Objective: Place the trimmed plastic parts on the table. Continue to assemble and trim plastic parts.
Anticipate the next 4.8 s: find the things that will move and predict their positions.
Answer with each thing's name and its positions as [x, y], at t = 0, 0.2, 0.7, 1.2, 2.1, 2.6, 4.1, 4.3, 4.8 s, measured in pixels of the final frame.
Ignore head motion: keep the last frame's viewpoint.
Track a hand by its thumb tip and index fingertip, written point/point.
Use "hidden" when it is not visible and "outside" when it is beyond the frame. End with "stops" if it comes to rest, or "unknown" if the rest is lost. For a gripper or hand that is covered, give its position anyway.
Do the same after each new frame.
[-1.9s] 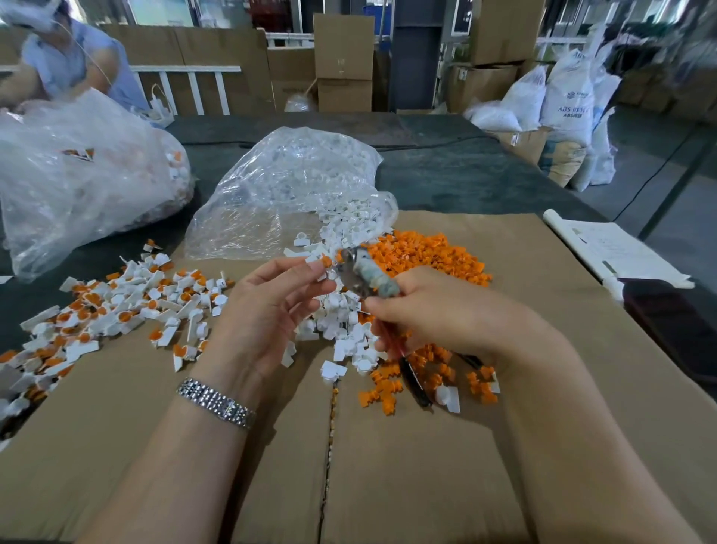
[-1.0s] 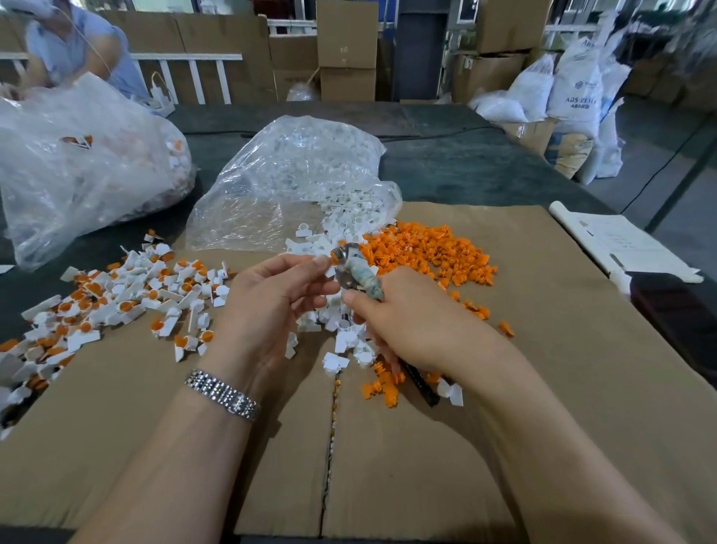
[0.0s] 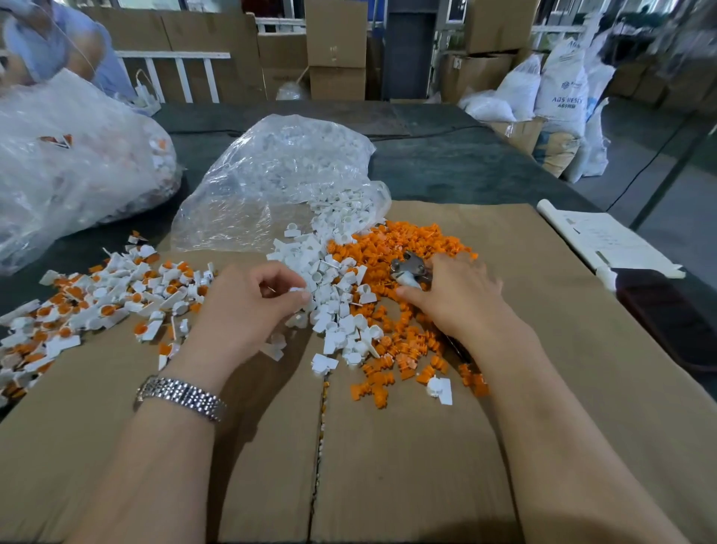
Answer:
pliers with taped red and black handles: [417, 278] [506, 313] [506, 313] [506, 313] [506, 313] [506, 313] [374, 302] [364, 297] [352, 287]
small white plastic part: [298, 292] [305, 288] [329, 282] [342, 286] [334, 275] [338, 270] [312, 259] [310, 257] [312, 264]
small orange plastic cap: hidden hidden hidden [371, 275] [347, 269] [348, 270] [324, 260] stops
left hand: [306, 293]/[305, 292] [306, 278]/[305, 273] [321, 297]/[327, 272] [331, 286]/[350, 277] [330, 273]/[350, 266] [332, 268]/[345, 272] [323, 267]/[312, 259] [321, 268]/[310, 261] [319, 271]/[314, 268]
right hand: [395, 287]/[430, 275] [370, 309]/[395, 299] [380, 307]/[386, 308] [372, 277]/[368, 265] [345, 286]/[340, 254] [351, 278]/[346, 257] [353, 298]/[365, 327] [338, 294]/[360, 324] [325, 293]/[363, 323]

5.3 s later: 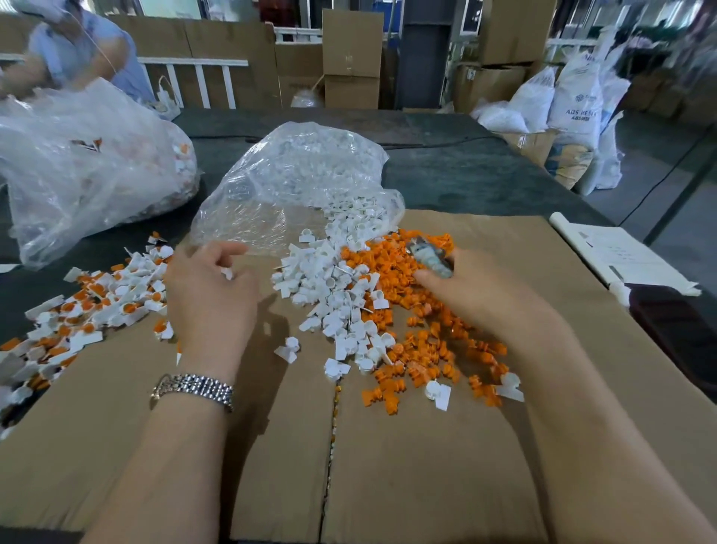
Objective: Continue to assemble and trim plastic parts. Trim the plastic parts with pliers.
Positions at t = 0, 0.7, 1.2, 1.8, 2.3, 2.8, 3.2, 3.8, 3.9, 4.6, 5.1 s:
pliers with taped red and black handles: [438, 264] [443, 312] [512, 317] [512, 317] [512, 317] [512, 317] [512, 317] [512, 317] [512, 317] [454, 256] [375, 300]
small white plastic part: hidden [310, 287] [354, 284] [354, 271] [355, 274] [350, 267] [350, 271] [346, 271] [344, 269] [327, 255] [319, 249]
small orange plastic cap: hidden hidden [382, 276] [363, 276] [361, 272] [362, 268] [360, 275] [357, 277] [354, 276] [339, 260] [329, 253]
left hand: [238, 268]/[247, 249] [310, 289]/[314, 277] [352, 291]/[349, 276] [351, 289]/[353, 275] [360, 287]/[357, 266] [352, 280]/[353, 264] [349, 283]/[349, 273] [354, 279]/[350, 274] [354, 279]/[348, 273] [336, 265]/[335, 260] [324, 259]/[323, 252]
right hand: [412, 271]/[437, 286] [405, 299]/[414, 283] [386, 276]/[384, 273] [374, 271]/[365, 263] [368, 274]/[364, 267] [364, 278]/[362, 258] [362, 281]/[362, 263] [354, 290]/[354, 266] [360, 283]/[367, 251] [431, 257]/[433, 276] [346, 295]/[362, 326]

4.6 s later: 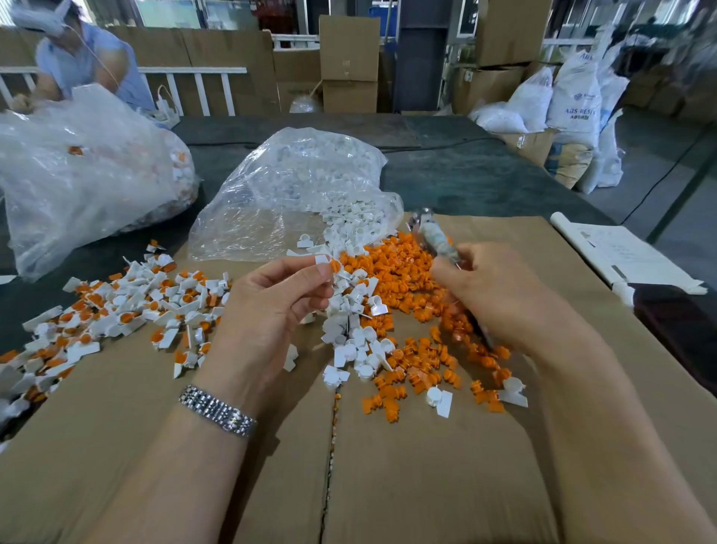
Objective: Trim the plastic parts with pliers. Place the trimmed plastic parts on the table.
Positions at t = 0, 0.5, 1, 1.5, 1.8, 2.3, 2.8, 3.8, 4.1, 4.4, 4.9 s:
pliers with taped red and black handles: [450, 260] [368, 308] [346, 314] [354, 305] [364, 306] [434, 281] [506, 305] stops
small white plastic part: [323, 261] [314, 255] [316, 256] [317, 260] [315, 260] [293, 282] hidden hidden hidden hidden hidden
small orange plastic cap: [335, 266] [325, 259] [326, 262] [328, 262] [323, 262] [301, 276] hidden hidden hidden hidden hidden
small white plastic part: hidden hidden hidden hidden hidden hidden [301, 302] [357, 298] [360, 296] [352, 280] [356, 283]
small orange plastic cap: hidden hidden hidden hidden hidden hidden hidden [366, 298] [364, 293] [362, 287] [364, 281]
left hand: [332, 272]/[331, 266] [320, 265]/[319, 258] [315, 262]/[321, 264] [315, 267]/[322, 272] [307, 260]/[313, 263] [292, 269]/[291, 268] [295, 304]/[302, 293] [363, 311]/[356, 282] [362, 312]/[362, 273] [363, 298]/[359, 270] [369, 303]/[357, 286]
right hand: [429, 261]/[431, 280] [342, 301]/[359, 333] [329, 300]/[341, 333] [337, 298]/[363, 333] [347, 288]/[362, 334] [411, 292]/[445, 284] [414, 315]/[418, 305] [372, 290]/[367, 286] [371, 296]/[363, 294] [373, 287]/[363, 281] [370, 279]/[372, 273]

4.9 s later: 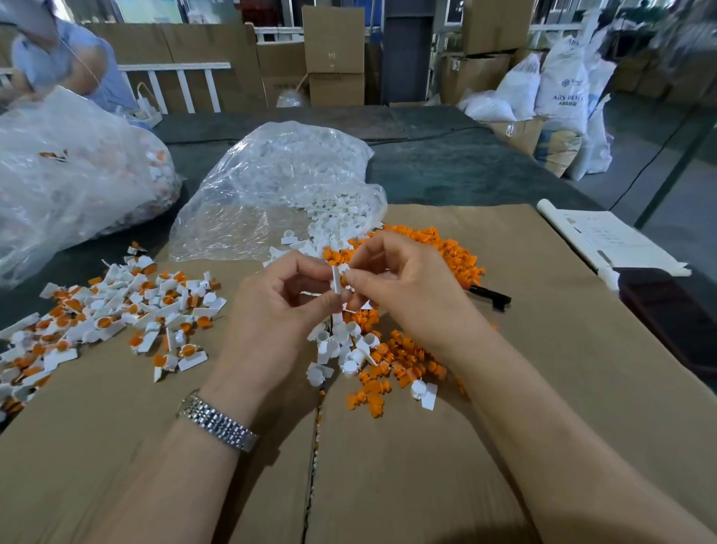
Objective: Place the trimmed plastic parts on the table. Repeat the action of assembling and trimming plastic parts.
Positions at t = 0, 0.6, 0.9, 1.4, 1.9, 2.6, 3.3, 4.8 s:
pliers with taped red and black handles: [484, 294] [484, 294] [484, 294] [484, 294] [420, 284] [387, 285] [351, 304] [424, 262]
small white plastic part: [336, 278] [323, 268] [323, 270] [321, 270] [316, 276] [294, 256] [299, 264] hidden
small orange plastic cap: [344, 276] [336, 267] [336, 269] [334, 273] [327, 275] [305, 257] [310, 266] hidden
left hand: [349, 297]/[338, 281] [323, 280]/[328, 260] [322, 280]/[326, 259] [328, 276]/[329, 266] [319, 278]/[318, 271] [298, 257]/[297, 254] [306, 267]/[303, 268] [246, 300]/[248, 298]
right hand: [350, 273]/[352, 267] [337, 279]/[332, 256] [342, 275]/[336, 255] [340, 278]/[336, 259] [402, 307]/[433, 281] [378, 294]/[367, 304] [324, 303]/[349, 341] [394, 266]/[430, 246]

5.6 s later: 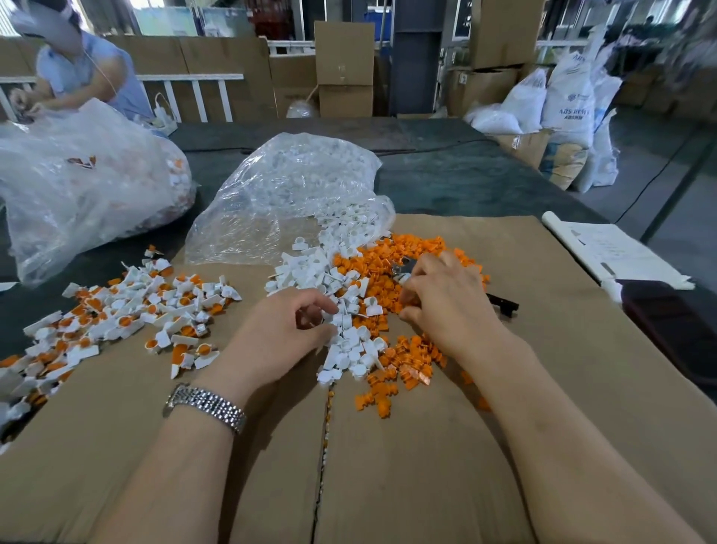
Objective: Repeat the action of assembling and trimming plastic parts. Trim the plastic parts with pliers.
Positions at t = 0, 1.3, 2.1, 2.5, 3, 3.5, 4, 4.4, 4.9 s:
pliers with taped red and black handles: [410, 267] [410, 267] [410, 267] [410, 267] [410, 267] [429, 291] [441, 260] [382, 308] [371, 307]
small white plastic part: [333, 320] [344, 290] [340, 279] [340, 277] [340, 285] [334, 279] [325, 274] [318, 264] [320, 272]
small orange plastic cap: hidden [352, 285] [352, 277] [351, 277] [349, 287] [344, 280] [333, 271] [327, 266] [327, 271]
left hand: [338, 323]/[339, 310] [337, 282]/[354, 288] [343, 287]/[349, 268] [344, 287]/[353, 276] [344, 295]/[342, 298] [341, 285]/[337, 284] [332, 275]/[328, 277] [326, 268]/[323, 270] [324, 276]/[321, 282]
right hand: [393, 307]/[400, 297] [359, 283]/[354, 278] [353, 289]/[348, 268] [358, 284]/[349, 265] [353, 297]/[344, 276] [420, 306]/[450, 296] [424, 267]/[411, 272] [360, 310]/[364, 332] [342, 307]/[372, 336]

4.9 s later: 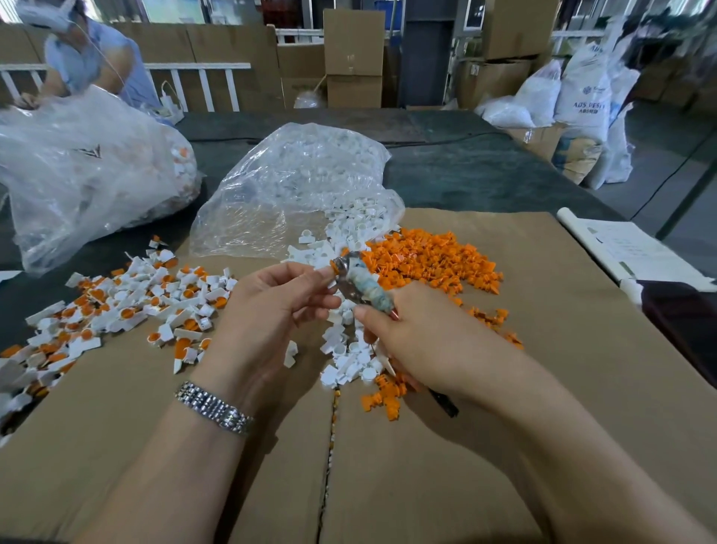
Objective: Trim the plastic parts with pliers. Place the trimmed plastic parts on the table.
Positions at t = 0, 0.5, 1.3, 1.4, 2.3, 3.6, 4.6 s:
pliers with taped red and black handles: [381, 305] [434, 250] [428, 285] [428, 286] [477, 307] stops
small white plastic part: [327, 267] [250, 259] hidden hidden hidden hidden hidden
small white plastic part: hidden hidden [330, 318] [328, 312] [338, 297] stops
small orange plastic cap: hidden hidden hidden hidden [382, 279] [352, 285] [350, 291]
left hand: [332, 272]/[328, 278] [249, 263]/[245, 256] [335, 322]/[333, 316] [333, 314]/[330, 309] [332, 302]/[339, 291] [339, 287]/[337, 287] [339, 290]/[336, 288]
right hand: [350, 304]/[381, 336] [408, 252]/[417, 276] [402, 299]/[439, 283] [399, 299]/[437, 279] [392, 267]/[378, 263] [354, 280]/[360, 286] [346, 309]/[347, 274]

